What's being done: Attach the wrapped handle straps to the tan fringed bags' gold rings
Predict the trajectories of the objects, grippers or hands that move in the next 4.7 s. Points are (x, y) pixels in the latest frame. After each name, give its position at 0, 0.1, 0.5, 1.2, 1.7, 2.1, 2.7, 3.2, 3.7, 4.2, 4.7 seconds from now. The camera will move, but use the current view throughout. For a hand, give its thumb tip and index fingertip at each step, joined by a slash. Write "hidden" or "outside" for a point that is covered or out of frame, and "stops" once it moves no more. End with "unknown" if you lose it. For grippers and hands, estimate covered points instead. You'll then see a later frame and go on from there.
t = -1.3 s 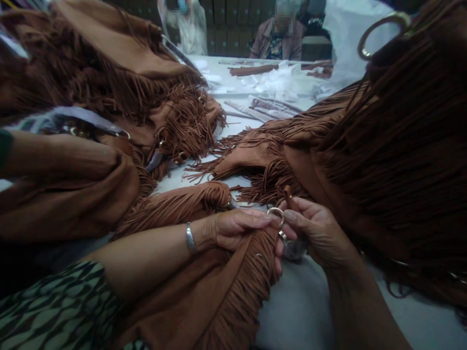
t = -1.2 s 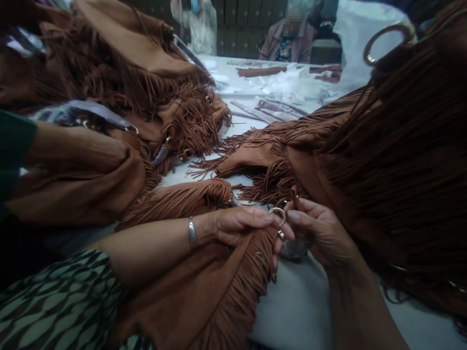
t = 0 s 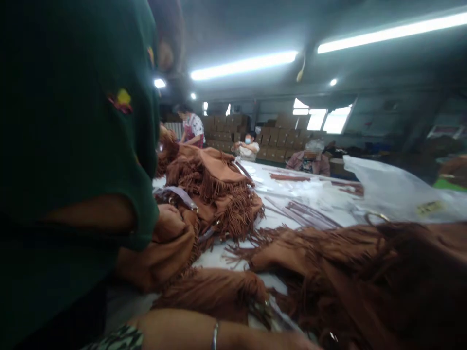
tan fringed suede bag: (208, 297) outside outside outside outside outside outside outside outside outside outside
plastic-wrapped handle strap: (309, 343) (306, 338) outside (283, 335) (270, 325) outside outside outside outside outside outside
left hand: outside outside outside outside outside outside outside outside outside/(326, 348) outside (314, 332)/outside

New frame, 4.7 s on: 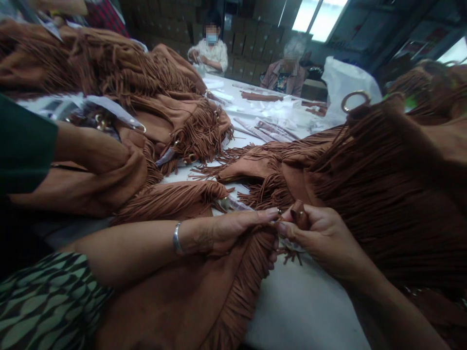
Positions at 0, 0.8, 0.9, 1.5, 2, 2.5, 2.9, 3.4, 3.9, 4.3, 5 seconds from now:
tan fringed suede bag: (191, 275) (189, 276) (190, 275) (190, 277) (197, 270) (195, 265) (193, 268) (188, 268) (195, 265) (194, 268) (193, 271)
plastic-wrapped handle strap: (290, 243) (288, 257) (290, 255) (298, 237) (273, 236) (275, 235) (274, 234) (279, 224) (281, 228) (279, 228) (279, 235)
left hand: (276, 211)/(283, 242) (279, 213)/(278, 247) (285, 219)/(276, 225) (288, 216)/(292, 186) (267, 221)/(266, 200) (266, 218)/(267, 208) (267, 221)/(267, 209) (266, 225)/(268, 209) (268, 230)/(272, 212) (268, 229)/(273, 215) (268, 231)/(272, 208)
right hand: (273, 226)/(285, 230) (283, 226)/(290, 237) (283, 223)/(291, 233) (289, 192)/(299, 201) (262, 202)/(273, 210) (261, 201)/(270, 209) (270, 200)/(272, 215) (274, 192)/(284, 212) (274, 200)/(284, 219) (272, 204)/(280, 218) (274, 215)/(286, 230)

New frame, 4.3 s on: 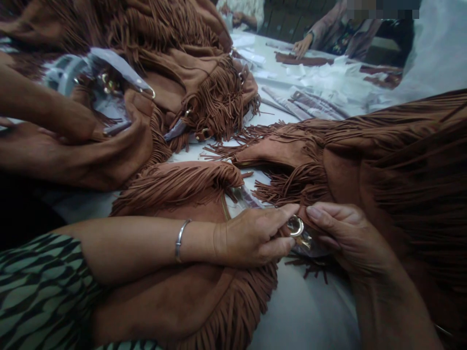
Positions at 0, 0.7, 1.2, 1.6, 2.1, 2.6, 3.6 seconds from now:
tan fringed suede bag: (190, 272) (189, 273) (193, 265) (190, 269) (192, 277) (179, 288) (168, 294)
plastic-wrapped handle strap: (310, 245) (308, 251) (314, 250) (316, 252) (328, 262) (312, 215) (324, 202)
left hand: (293, 242)/(302, 223) (293, 244)/(301, 212) (297, 246)/(292, 227) (295, 234)/(289, 229) (297, 190)/(309, 252) (315, 213)/(315, 240) (297, 251)/(307, 266)
right hand: (306, 209)/(314, 230) (306, 223)/(318, 245) (307, 227)/(315, 247) (308, 219)/(309, 240) (322, 235)/(316, 245) (335, 233)/(341, 261) (315, 264)/(338, 266)

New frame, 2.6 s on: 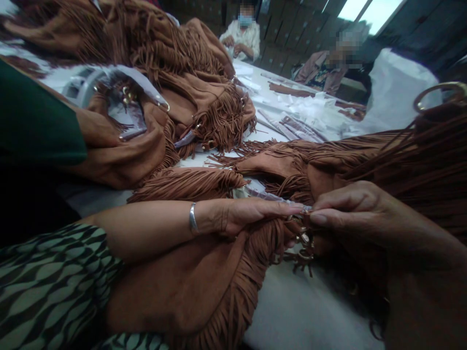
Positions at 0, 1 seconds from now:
plastic-wrapped handle strap: (299, 206) (306, 197)
left hand: (301, 206)/(301, 227) (290, 226)/(296, 242)
right hand: (313, 215)/(317, 236) (301, 233)/(316, 242)

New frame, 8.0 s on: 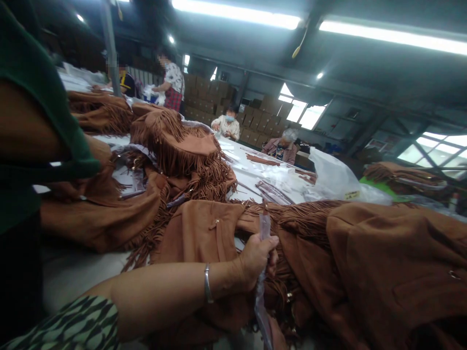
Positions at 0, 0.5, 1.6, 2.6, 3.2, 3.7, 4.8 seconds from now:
tan fringed suede bag: (204, 253) (204, 253) (203, 273) (218, 284) (214, 287) (213, 286) (210, 280)
plastic-wrapped handle strap: (260, 292) (269, 317) (282, 303) (301, 317) (285, 299) (282, 302) (281, 302)
left hand: (282, 236)/(274, 249) (289, 258)/(285, 262) (251, 205)/(247, 205) (264, 232)/(262, 226) (264, 263)/(254, 238) (263, 264)/(251, 243) (253, 244)/(261, 233)

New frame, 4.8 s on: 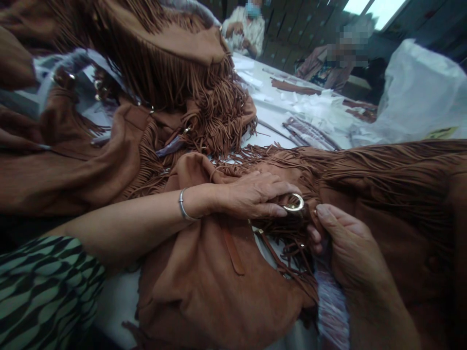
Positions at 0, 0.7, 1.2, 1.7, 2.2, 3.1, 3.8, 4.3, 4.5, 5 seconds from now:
left hand: (287, 214)/(301, 197) (282, 221)/(296, 204) (286, 217)/(299, 201) (284, 219)/(295, 201) (287, 223)/(283, 208) (287, 234)/(279, 218) (285, 235)/(291, 215) (287, 239)/(274, 219) (287, 243)/(274, 222) (289, 241)/(281, 223)
right hand: (314, 205)/(315, 224) (315, 205)/(313, 225) (311, 205)/(308, 224) (307, 205)/(303, 222) (305, 206)/(303, 224) (301, 211)/(301, 230) (300, 210)/(304, 232) (298, 209)/(301, 230) (298, 211)/(302, 232) (300, 216)/(304, 239)

